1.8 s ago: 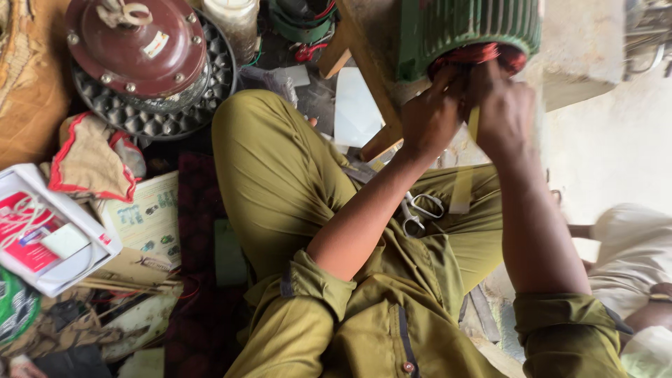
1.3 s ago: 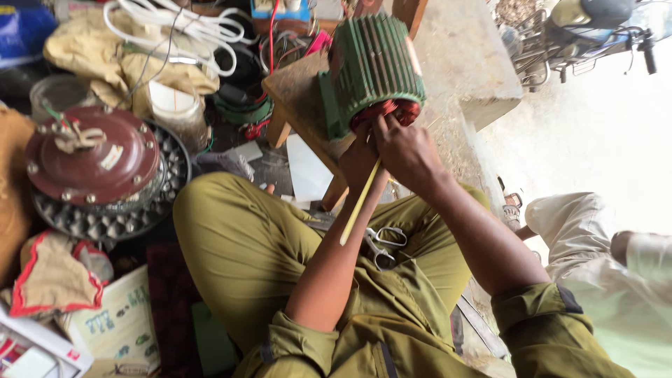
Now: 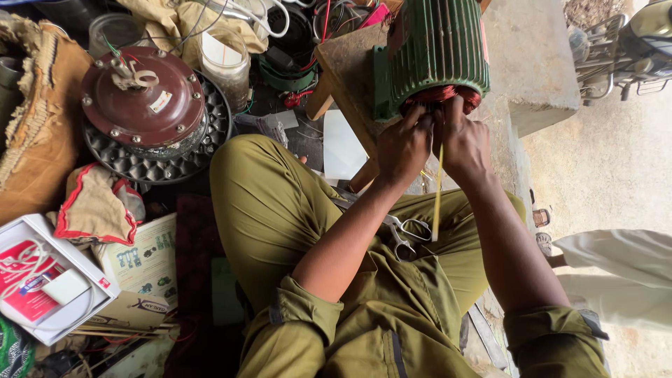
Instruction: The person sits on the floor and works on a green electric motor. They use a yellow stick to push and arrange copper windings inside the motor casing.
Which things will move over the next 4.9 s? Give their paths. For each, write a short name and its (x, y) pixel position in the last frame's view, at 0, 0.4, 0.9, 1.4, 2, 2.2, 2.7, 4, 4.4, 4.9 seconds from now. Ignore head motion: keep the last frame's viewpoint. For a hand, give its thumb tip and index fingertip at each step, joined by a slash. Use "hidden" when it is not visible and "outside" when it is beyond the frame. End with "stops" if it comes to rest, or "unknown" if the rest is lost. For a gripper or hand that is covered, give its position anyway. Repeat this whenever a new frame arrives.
thin yellow stick: (439, 178) (447, 174) (410, 186) (425, 199) (437, 168) (420, 188) (447, 191) (455, 174) (449, 185) (468, 184)
left hand: (430, 124)/(426, 126) (429, 128)/(425, 131) (424, 129)/(426, 114) (431, 129)/(427, 130) (431, 124)/(432, 120) (431, 126)/(435, 121) (439, 126)/(431, 123) (432, 125)/(434, 123) (437, 124)/(436, 115) (439, 123)/(436, 120)
right hand: (439, 113)/(450, 108) (438, 112)/(444, 105) (430, 121)/(437, 95) (441, 142)/(437, 112) (449, 113)/(456, 89) (441, 131)/(449, 114) (443, 137)/(439, 115) (444, 106)/(450, 104) (449, 124)/(454, 113) (452, 118)/(459, 107)

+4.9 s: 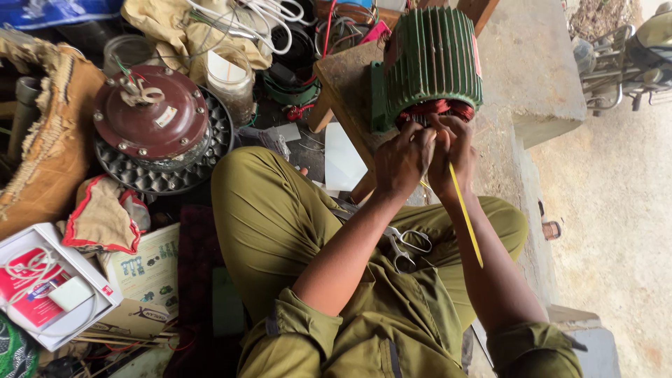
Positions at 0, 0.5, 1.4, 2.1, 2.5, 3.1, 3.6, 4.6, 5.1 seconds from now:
thin yellow stick: (460, 197) (466, 208) (433, 202) (451, 195) (401, 198) (443, 213) (487, 211) (444, 193) (438, 194)
left hand: (433, 137)/(430, 133) (429, 139)/(430, 131) (431, 140)/(426, 136) (433, 136)/(424, 119) (434, 134)/(424, 117) (436, 139)/(433, 121) (443, 136)/(433, 127) (435, 130)/(430, 123) (432, 142)/(432, 131)
right hand: (443, 132)/(450, 121) (445, 147)/(445, 130) (441, 145)/(438, 122) (444, 140)/(438, 114) (432, 159)/(438, 139) (443, 164)/(438, 138) (466, 152)/(462, 131) (455, 140)/(447, 112) (448, 145)/(436, 117)

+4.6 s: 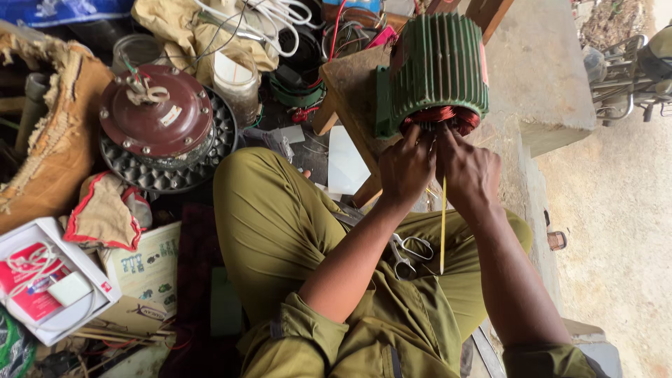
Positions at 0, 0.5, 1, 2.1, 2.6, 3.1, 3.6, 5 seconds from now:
thin yellow stick: (444, 203) (438, 204) (449, 212) (418, 187) (429, 205) (443, 210) (466, 214) (437, 207)
left hand: (437, 140)/(432, 132) (434, 151)/(434, 140) (427, 156)/(433, 137) (428, 158)/(429, 143) (432, 157)/(434, 140) (435, 154)/(435, 136) (438, 161)/(433, 137) (437, 162)/(436, 139)
right hand: (457, 150)/(449, 121) (450, 155)/(438, 126) (451, 159)/(445, 136) (437, 131)/(450, 149) (447, 159)/(440, 131) (451, 165)/(450, 141) (444, 152)/(442, 131) (447, 144)/(449, 138)

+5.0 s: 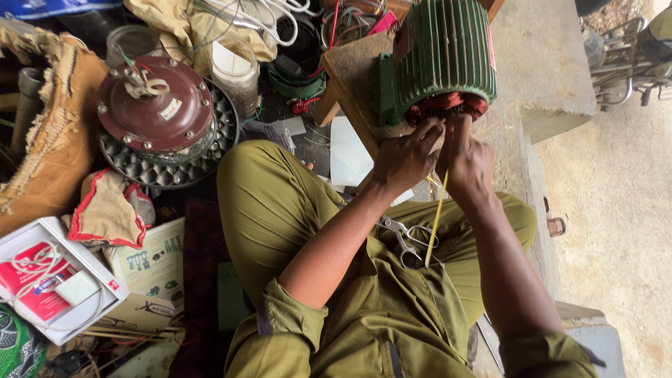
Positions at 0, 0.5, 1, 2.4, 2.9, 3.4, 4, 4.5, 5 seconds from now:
thin yellow stick: (442, 195) (463, 205) (479, 205) (455, 198) (467, 191) (473, 194) (452, 203) (426, 193) (413, 198)
left hand: (442, 151)/(440, 127) (448, 151)/(441, 129) (448, 148)/(439, 128) (442, 152)/(441, 129) (443, 152)/(442, 130) (447, 149)/(445, 125) (443, 151)/(439, 130) (441, 152)/(442, 122) (428, 150)/(427, 142)
right hand: (451, 132)/(454, 125) (455, 137)/(461, 128) (464, 133)/(478, 127) (456, 134)/(464, 129) (460, 127)/(470, 117) (459, 128)/(473, 119) (458, 138)/(458, 129) (451, 140)/(454, 126) (432, 136)/(440, 137)

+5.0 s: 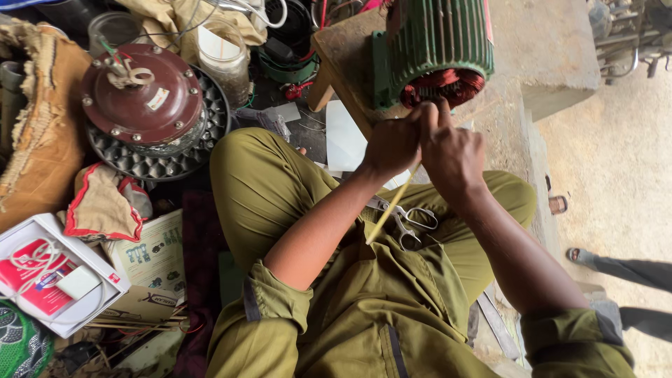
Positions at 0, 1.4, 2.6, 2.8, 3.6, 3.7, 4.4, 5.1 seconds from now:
thin yellow stick: (406, 183) (427, 169) (463, 155) (460, 148) (423, 165) (438, 170) (485, 178) (530, 224)
left hand: (423, 132)/(421, 124) (435, 138)/(435, 103) (438, 139)/(436, 106) (436, 143)/(435, 105) (438, 145)/(438, 101) (436, 146)/(439, 101) (439, 143)/(430, 112) (459, 145)/(445, 104)
right hand: (425, 118)/(433, 118) (440, 113)/(452, 100) (445, 100)/(443, 97) (441, 97)/(439, 99) (450, 119)/(442, 104) (454, 118)/(443, 112) (453, 117)/(452, 109) (481, 162)/(476, 155)

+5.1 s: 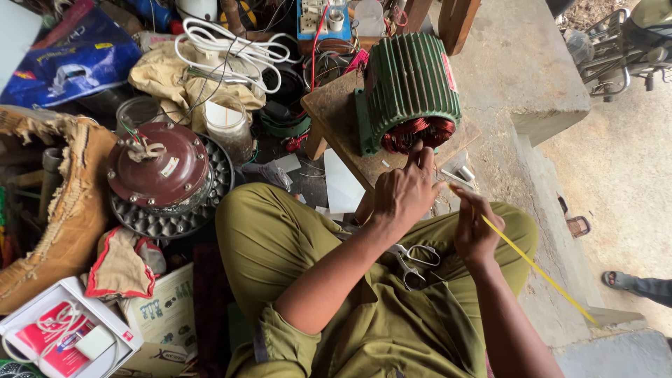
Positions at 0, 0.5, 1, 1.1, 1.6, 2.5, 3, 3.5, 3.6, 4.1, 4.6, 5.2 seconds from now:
thin yellow stick: (523, 256) (537, 257) (576, 155) (537, 116) outside (593, 175) (476, 37) hidden hidden hidden (525, 212) (456, 166)
green electric motor: (410, 92) (410, 92) (410, 92) (410, 92) (411, 92) (381, 117) (409, 99) (411, 93) (410, 89) (403, 74) (381, 81) (380, 80)
left hand: (445, 182)/(425, 146) (448, 169)/(427, 148) (388, 167)/(365, 159) (396, 149)/(364, 132) (395, 99)/(378, 79) (368, 20)/(363, 17) (461, 129)/(408, 83) (427, 128)/(417, 74) (419, 125)/(410, 68) (399, 122)/(389, 47) (380, 115)/(339, 97) (376, 114)/(346, 100)
right hand: (465, 198)/(460, 192) (483, 212)/(478, 208) (529, 152)/(507, 163) (516, 114)/(500, 116) (447, 39)/(429, 46) (529, 162)/(498, 154) (569, 174)/(508, 201) (576, 198)/(497, 242) (577, 199)/(496, 247) (545, 251)/(463, 282) (446, 170)/(439, 169) (396, 121)/(395, 115)

